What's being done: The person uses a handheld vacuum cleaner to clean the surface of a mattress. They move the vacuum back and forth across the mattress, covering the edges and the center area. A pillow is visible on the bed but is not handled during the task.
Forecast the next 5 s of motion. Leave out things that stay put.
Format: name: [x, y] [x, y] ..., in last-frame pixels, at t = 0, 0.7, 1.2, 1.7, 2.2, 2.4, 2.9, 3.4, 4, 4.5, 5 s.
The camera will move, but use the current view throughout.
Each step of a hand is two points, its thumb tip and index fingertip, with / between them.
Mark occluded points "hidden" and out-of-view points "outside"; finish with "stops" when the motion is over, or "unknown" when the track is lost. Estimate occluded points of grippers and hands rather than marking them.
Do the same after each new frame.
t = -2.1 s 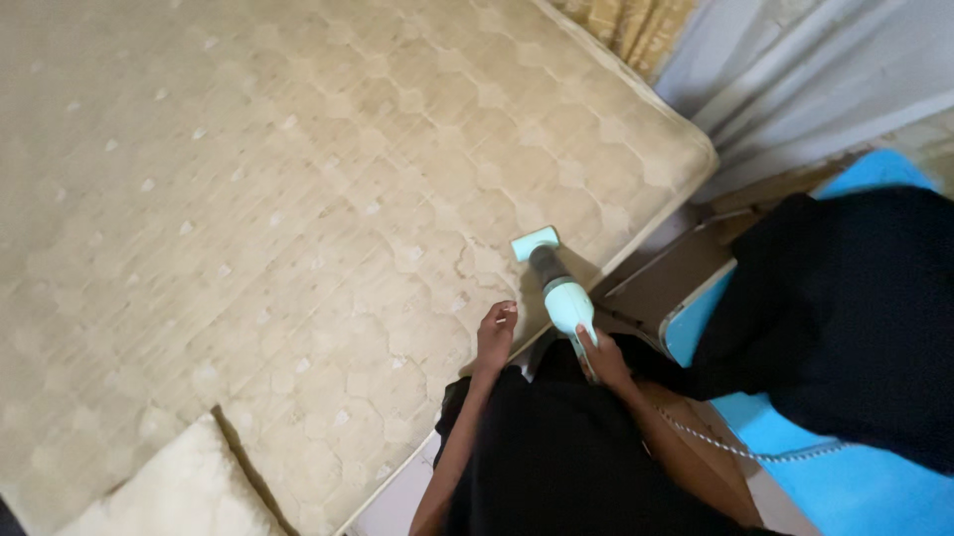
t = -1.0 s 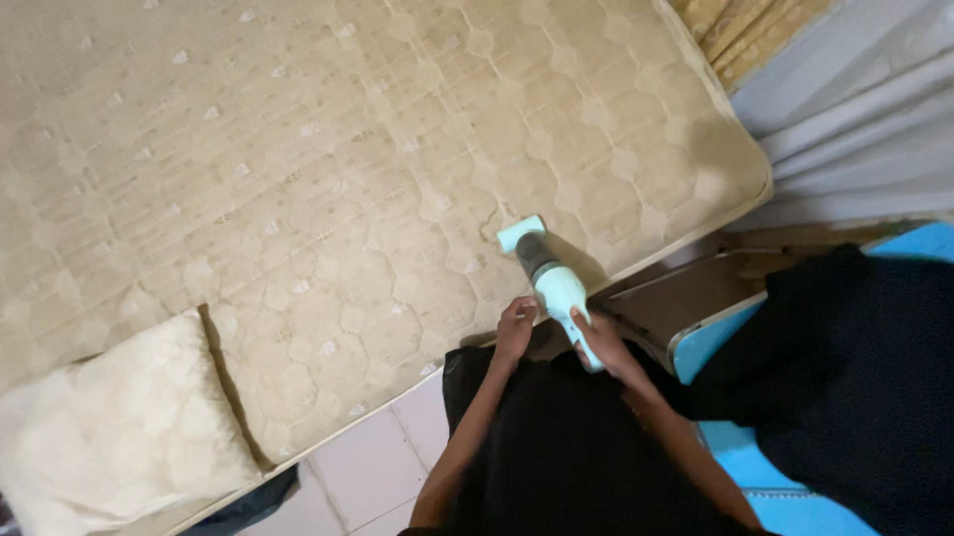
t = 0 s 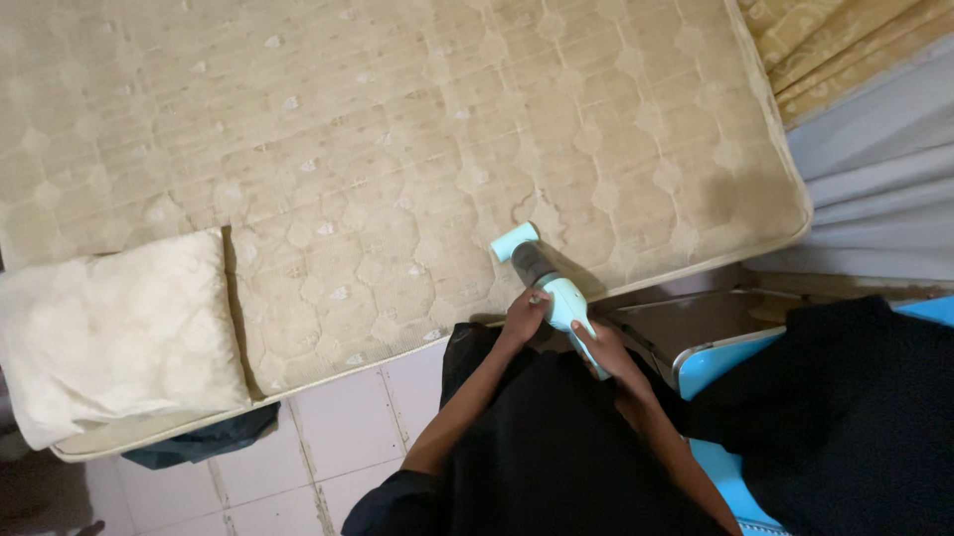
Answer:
mint green handheld vacuum cleaner: [558, 296] [487, 269] [480, 279] [433, 214] [406, 256] [395, 219] [387, 239] [393, 219] [353, 264] [319, 245] [340, 258]
left hand: [547, 298]/[546, 295] [484, 298]/[486, 291] [459, 277]/[465, 274] [389, 259]/[399, 252] [357, 240]/[368, 237] [350, 241]/[360, 237] [344, 229]/[355, 228] [333, 235]/[347, 234] [337, 241]/[350, 247] [330, 250]/[327, 234] [352, 258]/[349, 244]
right hand: [573, 321]/[572, 334] [503, 286]/[504, 308] [492, 301]/[491, 321] [436, 229]/[434, 250] [415, 274]/[414, 296] [400, 239]/[405, 260] [391, 258]/[394, 281] [398, 234]/[405, 259] [359, 274]/[376, 301] [324, 260]/[344, 285] [351, 291]/[362, 287]

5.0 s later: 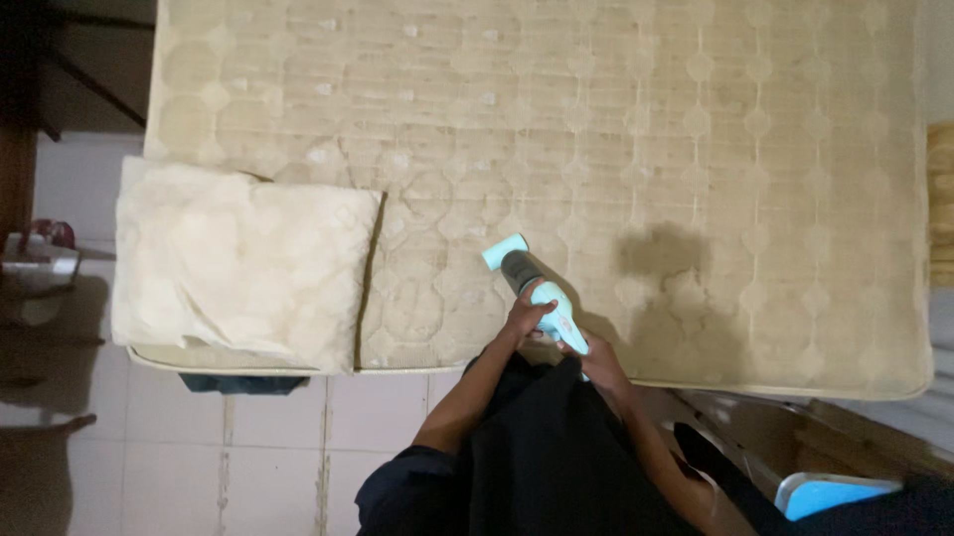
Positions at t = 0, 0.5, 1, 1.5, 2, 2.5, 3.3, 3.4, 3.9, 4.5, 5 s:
mint green handheld vacuum cleaner: [543, 298] [515, 265] [477, 216] [472, 267] [422, 259] [394, 214] [417, 264] [415, 245] [422, 302] [449, 256] [448, 257]
left hand: [556, 303]/[542, 281] [494, 284]/[502, 281] [470, 310]/[484, 305] [462, 303]/[464, 300] [430, 282]/[420, 274] [391, 280]/[393, 268] [391, 279]/[405, 281] [383, 277]/[398, 277] [378, 280]/[396, 281] [372, 279]/[389, 281] [353, 308]/[371, 307]
right hand: [561, 342]/[562, 337] [531, 300]/[537, 310] [488, 244]/[496, 250] [493, 293]/[494, 280] [429, 291]/[436, 299] [395, 245]/[406, 253] [410, 293]/[416, 305] [407, 272]/[412, 287] [416, 335]/[422, 344] [438, 281]/[441, 299] [435, 281]/[443, 292]

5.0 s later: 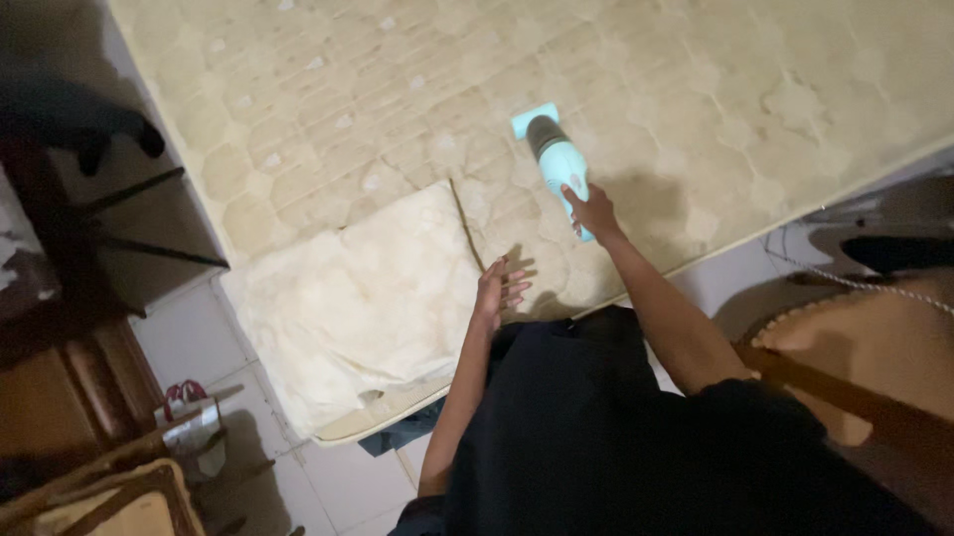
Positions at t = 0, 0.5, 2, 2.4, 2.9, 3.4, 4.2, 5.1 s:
mint green handheld vacuum cleaner: [560, 164] [593, 302] [652, 358] [697, 323] [719, 278] [710, 238] [587, 306] [707, 288]
left hand: [500, 261]/[509, 258] [552, 351]/[556, 341] [613, 347]/[616, 347] [662, 322]/[659, 331] [709, 286]/[690, 277] [690, 248]/[684, 249] [558, 320]/[557, 316] [650, 328]/[646, 311]
right hand: [562, 190]/[571, 201] [595, 348]/[601, 352] [644, 375]/[631, 380] [699, 346]/[669, 342] [719, 292]/[692, 302] [688, 252]/[669, 269] [569, 331]/[553, 342] [696, 308]/[675, 312]

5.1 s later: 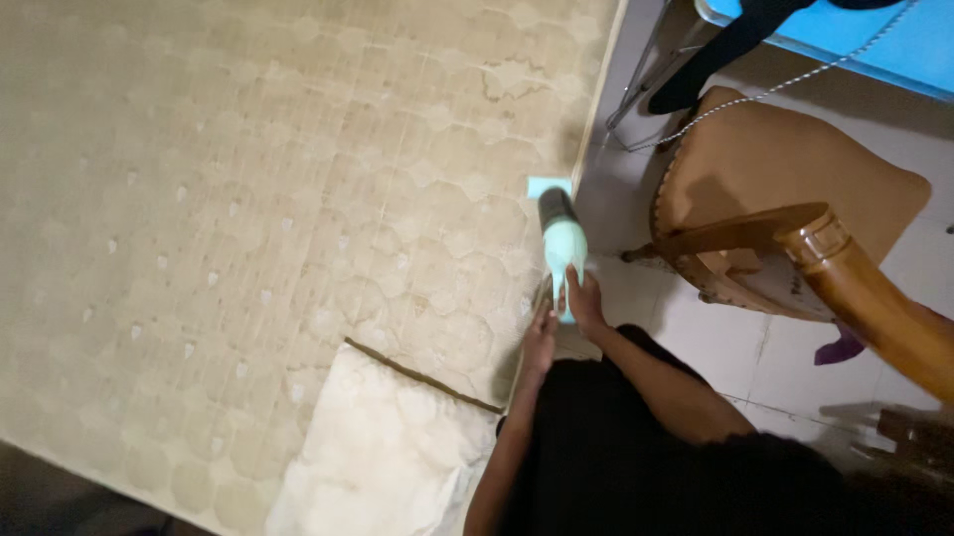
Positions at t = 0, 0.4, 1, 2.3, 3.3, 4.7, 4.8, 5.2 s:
mint green handheld vacuum cleaner: [562, 243] [577, 138] [511, 189] [462, 216] [458, 289] [470, 276] [463, 265] [412, 257]
left hand: [554, 306]/[544, 294] [509, 276]/[511, 272] [511, 271]/[513, 265] [465, 307]/[472, 297] [461, 273]/[448, 264] [443, 270]/[453, 266] [446, 260]/[450, 246] [413, 292]/[424, 280]
right hand: [567, 266]/[560, 278] [584, 152]/[579, 171] [522, 206]/[522, 217] [474, 222]/[483, 239] [488, 324]/[478, 291] [501, 303]/[510, 295] [494, 292]/[498, 283] [442, 276]/[448, 275]

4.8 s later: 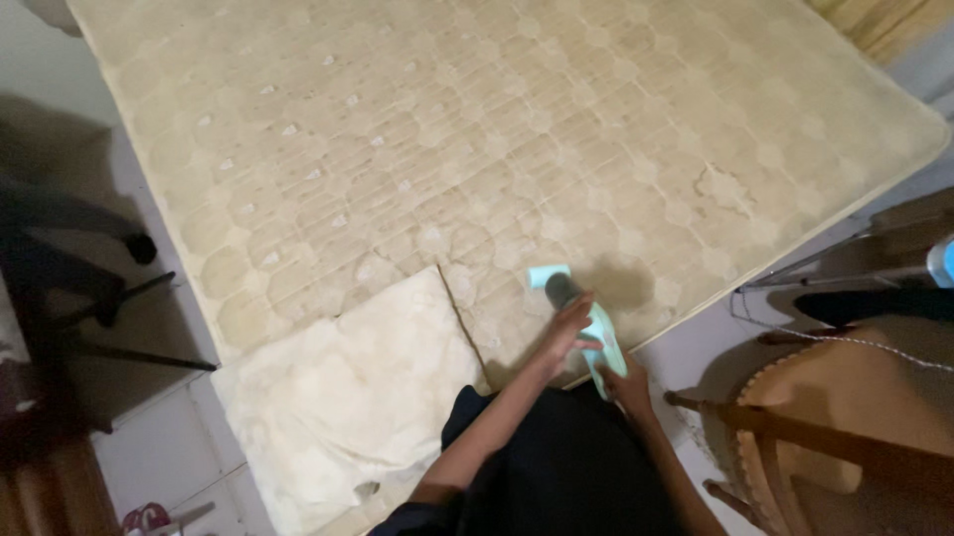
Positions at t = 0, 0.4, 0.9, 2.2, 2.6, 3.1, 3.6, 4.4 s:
mint green handheld vacuum cleaner: [586, 322] [550, 282] [613, 350] [637, 344] [627, 264] [638, 269] [655, 207] [762, 216]
left hand: [584, 307]/[586, 299] [536, 309]/[546, 307] [552, 317]/[560, 328] [569, 318]/[568, 310] [565, 307]/[566, 302] [581, 283]/[583, 282] [624, 263]/[622, 262] [666, 239]/[663, 238]
right hand: [593, 362]/[598, 358] [562, 316]/[564, 319] [635, 391]/[630, 397] [649, 385]/[641, 396] [635, 290]/[632, 297] [653, 296]/[648, 307] [676, 227]/[673, 240] [792, 235]/[789, 248]

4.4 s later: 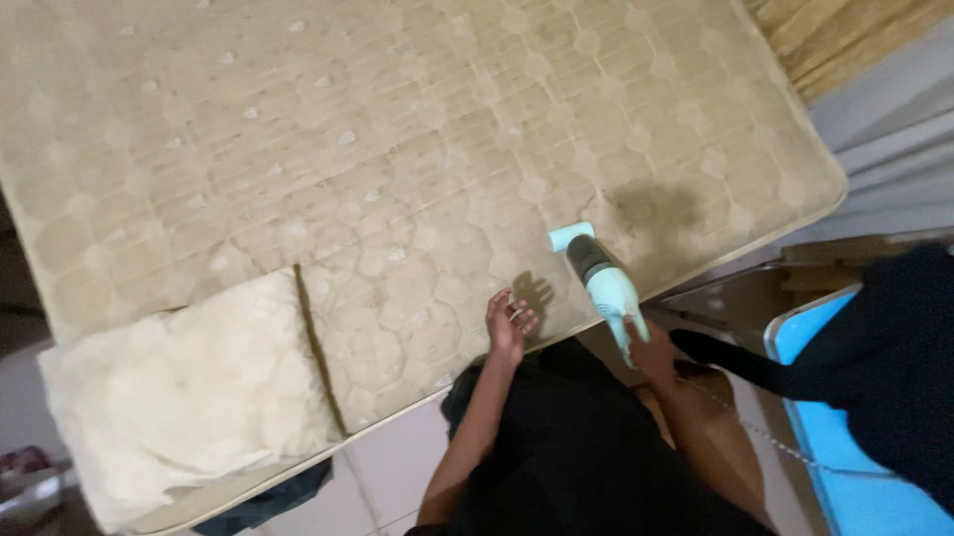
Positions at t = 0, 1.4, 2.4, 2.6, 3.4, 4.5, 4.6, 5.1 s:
mint green handheld vacuum cleaner: [607, 287] [650, 272] [581, 268] [585, 277] [582, 287] [592, 281] [589, 280] [559, 276]
left hand: [504, 296]/[508, 291] [598, 299]/[599, 294] [608, 300]/[609, 316] [602, 308]/[608, 317] [589, 307]/[602, 321] [589, 298]/[592, 325] [583, 298]/[588, 323] [552, 288]/[550, 314]
right hand: [624, 316]/[625, 325] [687, 290]/[689, 299] [664, 259]/[640, 283] [680, 255]/[660, 272] [682, 266]/[665, 282] [690, 284]/[672, 296] [687, 289]/[667, 300] [637, 307]/[616, 311]

